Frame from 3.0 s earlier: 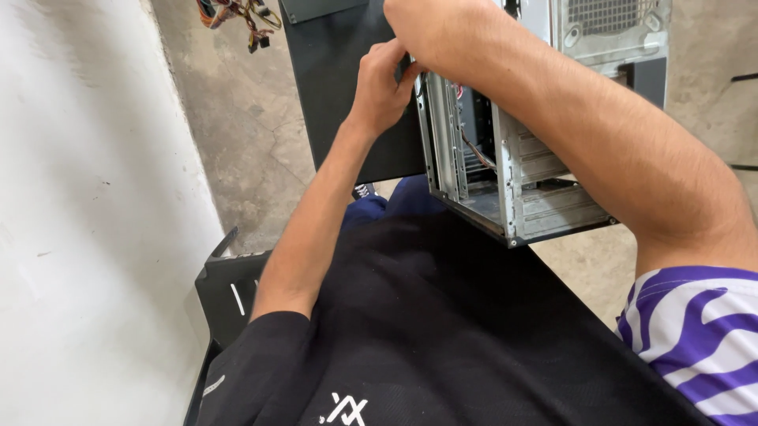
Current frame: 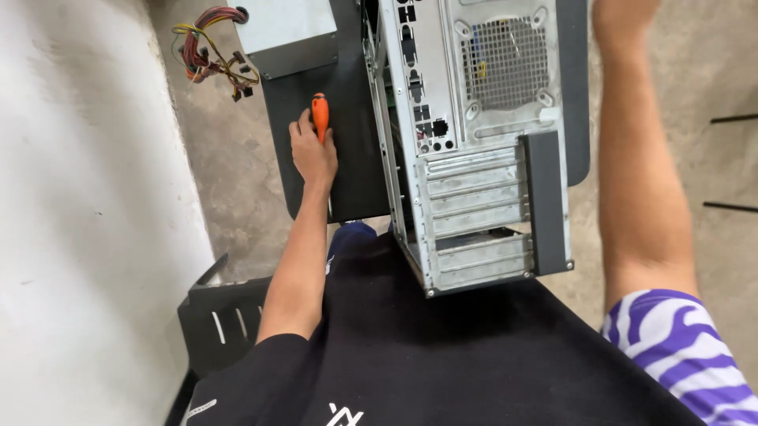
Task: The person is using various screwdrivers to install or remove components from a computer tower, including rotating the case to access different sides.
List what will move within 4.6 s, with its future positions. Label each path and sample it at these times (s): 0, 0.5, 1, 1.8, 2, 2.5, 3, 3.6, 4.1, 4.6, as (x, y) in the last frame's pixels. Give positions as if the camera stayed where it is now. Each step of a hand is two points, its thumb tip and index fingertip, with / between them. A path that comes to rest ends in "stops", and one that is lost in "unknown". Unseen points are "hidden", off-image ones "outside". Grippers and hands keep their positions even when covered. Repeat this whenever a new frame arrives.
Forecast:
yellow-handled screwdriver: hidden hidden hidden (362, 108) (371, 113) (377, 115) (376, 116) (376, 119) (371, 124) hidden
left hand: (329, 133)/(307, 113) (333, 139)/(311, 124) (307, 69)/(300, 36) (369, 114)/(366, 102) (376, 119)/(373, 109) (379, 123)/(377, 111) (377, 123)/(377, 114) (377, 126)/(369, 121) (363, 124)/(365, 126) (374, 126)/(373, 125)
right hand: outside/(554, 2) (518, 31)/(517, 40) outside (342, 98)/(332, 82) (341, 121)/(362, 109) (348, 124)/(365, 111) (350, 123)/(367, 109) (354, 126)/(366, 111) (373, 128)/(377, 115) (366, 127)/(368, 121)

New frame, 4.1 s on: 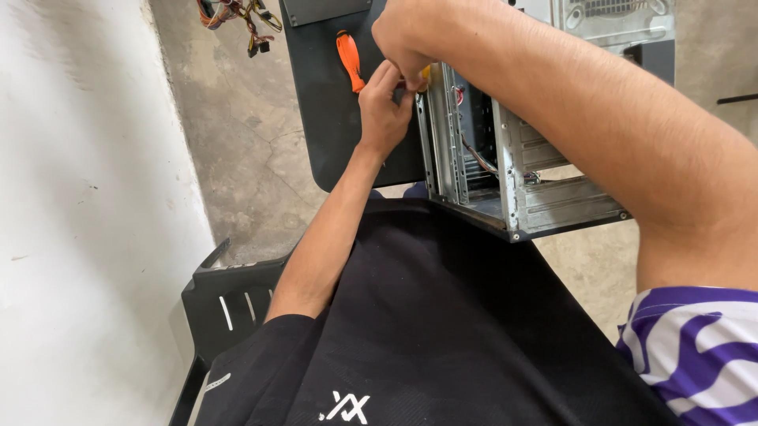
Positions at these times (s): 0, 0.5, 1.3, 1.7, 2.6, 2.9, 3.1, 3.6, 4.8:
yellow-handled screwdriver: (424, 78) hidden hidden hidden hidden hidden hidden hidden (347, 162)
left hand: (414, 79)/(418, 79) (422, 83)/(420, 82) (437, 91)/(428, 73) (427, 87)/(419, 80) (418, 93)/(419, 101) (424, 88)/(419, 76) (416, 90)/(416, 86) (422, 86)/(427, 79) (338, 168)/(327, 135)
right hand: (421, 85)/(425, 72) (413, 85)/(412, 80) (435, 93)/(419, 77) (426, 87)/(420, 79) (426, 83)/(426, 82) (431, 89)/(429, 78) (429, 89)/(428, 77) (420, 72)/(426, 61) outside

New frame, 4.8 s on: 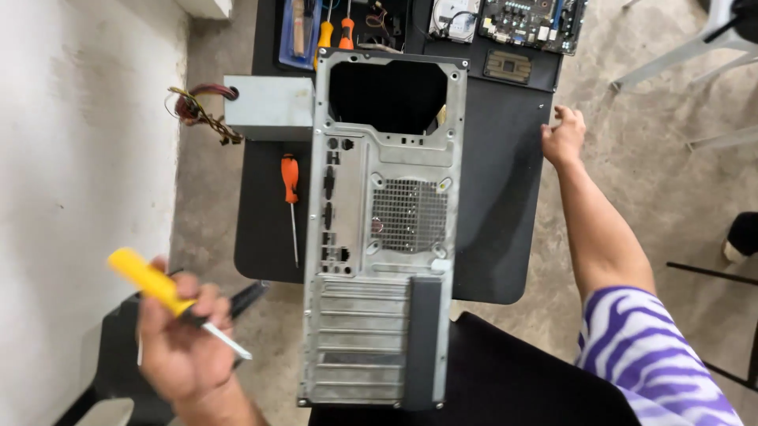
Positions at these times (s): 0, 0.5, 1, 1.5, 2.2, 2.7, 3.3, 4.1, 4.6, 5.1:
yellow-handled screwdriver: (168, 296) (165, 330) (262, 306) (146, 395) (137, 401) (174, 366) (165, 357) (160, 364) (170, 338) (184, 323)
small screw: hidden hidden hidden outside outside outside outside (236, 405) (234, 378) (241, 357)
left hand: (152, 302)/(163, 268) (174, 342)/(140, 314) (259, 316)/(248, 276) (148, 397)/(139, 367) (136, 410)/(125, 370) (166, 371)/(169, 339) (160, 360)/(159, 335) (166, 371)/(157, 344) (175, 340)/(175, 321) (219, 338)/(217, 319)
right hand: (545, 124)/(553, 108) (529, 117)/(525, 114) (447, 369)/(470, 373) outside outside outside outside (238, 407)/outside (230, 377)/(255, 392) (234, 357)/(257, 366)

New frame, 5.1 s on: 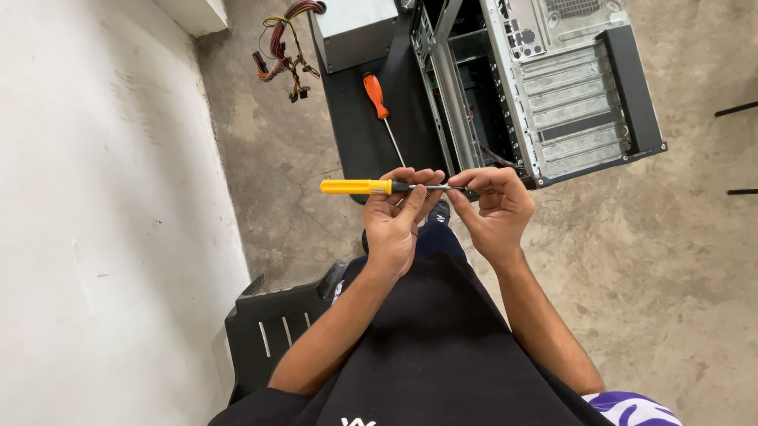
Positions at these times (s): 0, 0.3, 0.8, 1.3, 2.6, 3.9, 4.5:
yellow-handled screwdriver: (381, 187) (359, 170) (434, 144) hidden hidden hidden hidden
small screw: (451, 187) (425, 171) hidden hidden hidden hidden hidden
left hand: (419, 187)/(410, 172) (401, 169)/(393, 157) (441, 166)/(435, 168) (451, 174)/(444, 176) (457, 177)/(453, 164) (455, 181)/(456, 162) (461, 184)/(461, 166)
right hand: (445, 189)/(470, 187) (459, 204)/(470, 183) (447, 161)/(442, 160) (439, 169)/(441, 170) (443, 168)/(450, 170) (454, 170)/(455, 173) (453, 170)/(455, 174)

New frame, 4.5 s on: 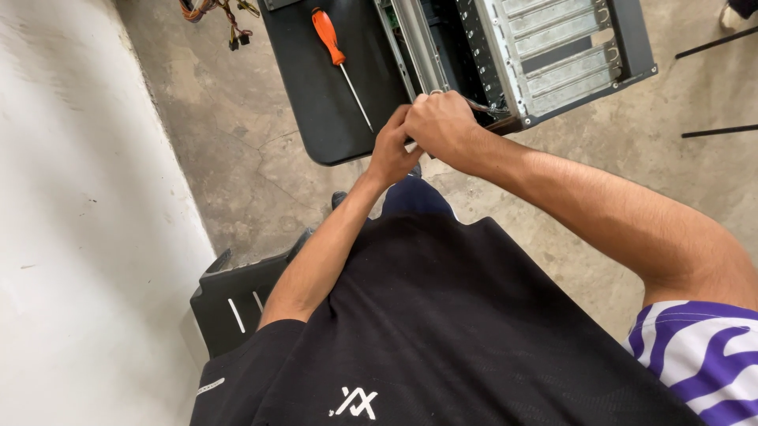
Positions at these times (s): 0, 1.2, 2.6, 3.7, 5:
left hand: (432, 136)/(432, 117) (432, 133)/(436, 121) (470, 103)/(469, 87) (469, 109)/(471, 86) (467, 116)/(473, 90)
right hand: (424, 122)/(425, 127) (428, 118)/(428, 120) (474, 122)/(466, 128) (476, 125)/(466, 127) (474, 123)/(473, 128)

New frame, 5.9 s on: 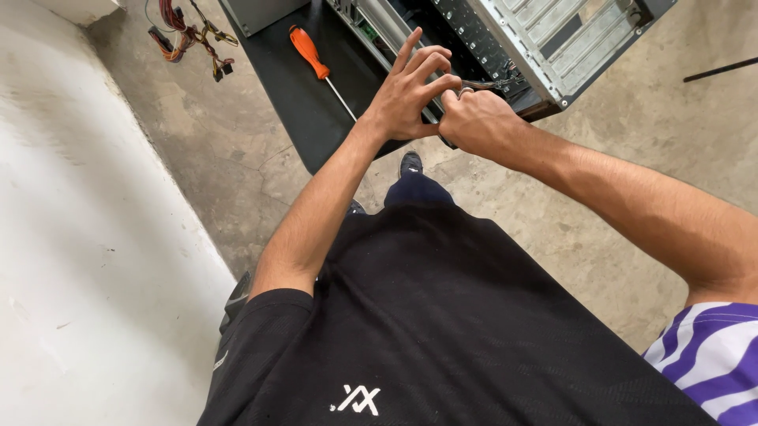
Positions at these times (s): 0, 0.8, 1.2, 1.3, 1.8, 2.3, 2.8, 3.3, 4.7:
left hand: (457, 115)/(461, 87) (455, 107)/(461, 87) (459, 107)/(461, 85) (455, 99)/(460, 85) (457, 100)/(459, 86) (456, 97)/(458, 86) (454, 96)/(457, 85) (452, 93)/(456, 85) (456, 101)/(457, 88)

